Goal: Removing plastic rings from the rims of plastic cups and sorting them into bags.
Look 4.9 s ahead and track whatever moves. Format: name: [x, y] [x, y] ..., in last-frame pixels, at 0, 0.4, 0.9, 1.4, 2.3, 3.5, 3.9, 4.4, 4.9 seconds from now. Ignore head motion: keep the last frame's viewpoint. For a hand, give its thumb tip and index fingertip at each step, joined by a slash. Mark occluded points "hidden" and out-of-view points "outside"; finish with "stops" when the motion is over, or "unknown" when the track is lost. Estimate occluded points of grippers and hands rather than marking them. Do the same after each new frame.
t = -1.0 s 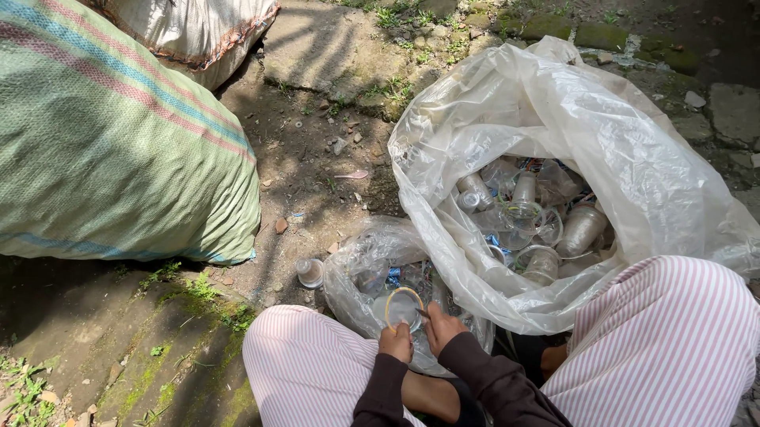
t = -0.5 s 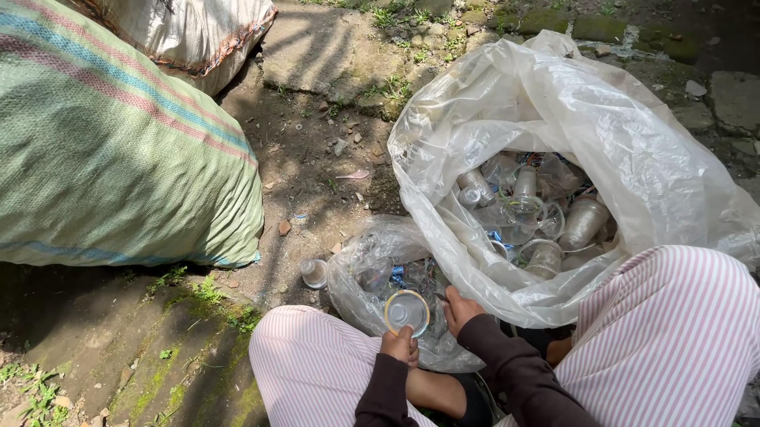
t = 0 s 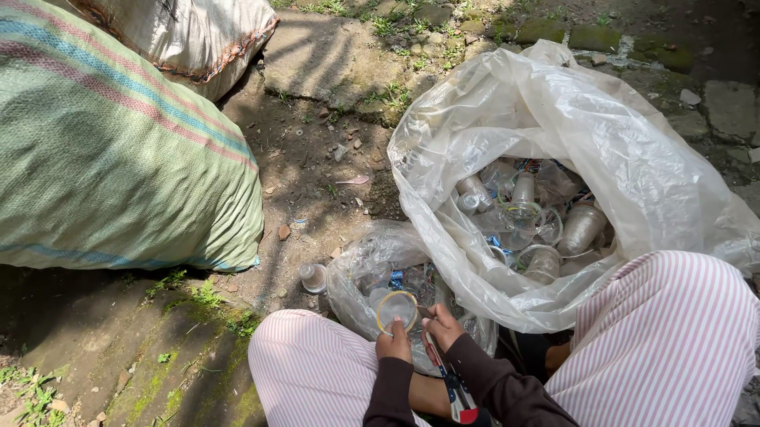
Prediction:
red and black utility knife: [444, 365] [420, 323] [415, 333] [433, 306] [409, 326] [412, 331] [418, 326] [427, 309] [445, 363]
left hand: [395, 319]/[408, 336] [402, 329]/[409, 346] [396, 327]/[404, 343] [404, 333]/[403, 348] [394, 321]/[394, 339] [394, 330]/[393, 316] [397, 339]/[396, 323] [402, 343]/[403, 346] [384, 321]/[386, 311]
right hand: [426, 322]/[428, 321] [424, 330]/[429, 320] [421, 339]/[425, 328] [435, 313]/[441, 304] [417, 333]/[417, 319] [418, 337]/[421, 329] [424, 334]/[427, 318] [433, 315]/[437, 302] [424, 320]/[423, 316]

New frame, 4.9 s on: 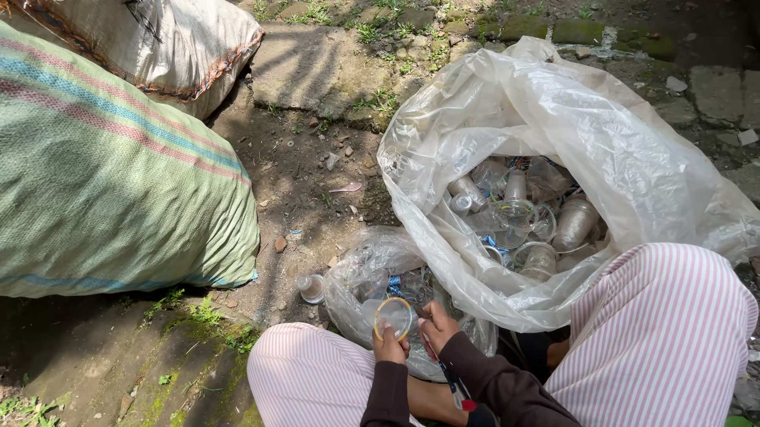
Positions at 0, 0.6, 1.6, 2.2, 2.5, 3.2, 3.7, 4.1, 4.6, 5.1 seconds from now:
clear plastic cup with yellow rim: [393, 318] [392, 325] [385, 316] [400, 327] [393, 302] [386, 294] [388, 318] [397, 326] [390, 323] [401, 335]
red and black utility knife: [446, 365] [436, 306] [408, 333] [425, 308] [437, 367] [447, 368] [420, 316] [432, 310] [410, 341] [443, 296]
left hand: [386, 326]/[387, 316] [392, 343]/[395, 330] [390, 332]/[392, 327] [395, 338]/[398, 344] [403, 321]/[396, 307] [382, 322]/[370, 299] [385, 323]/[393, 325] [397, 336]/[391, 331] [389, 338]/[384, 334] [398, 347]/[401, 344]
right hand: [424, 323]/[423, 319] [438, 309]/[442, 294] [416, 338]/[418, 329] [419, 320]/[428, 311] [412, 320]/[410, 321] [428, 319]/[434, 319] [421, 326]/[425, 316] [435, 313]/[439, 305] [420, 347]/[423, 338] [446, 304]/[451, 295]

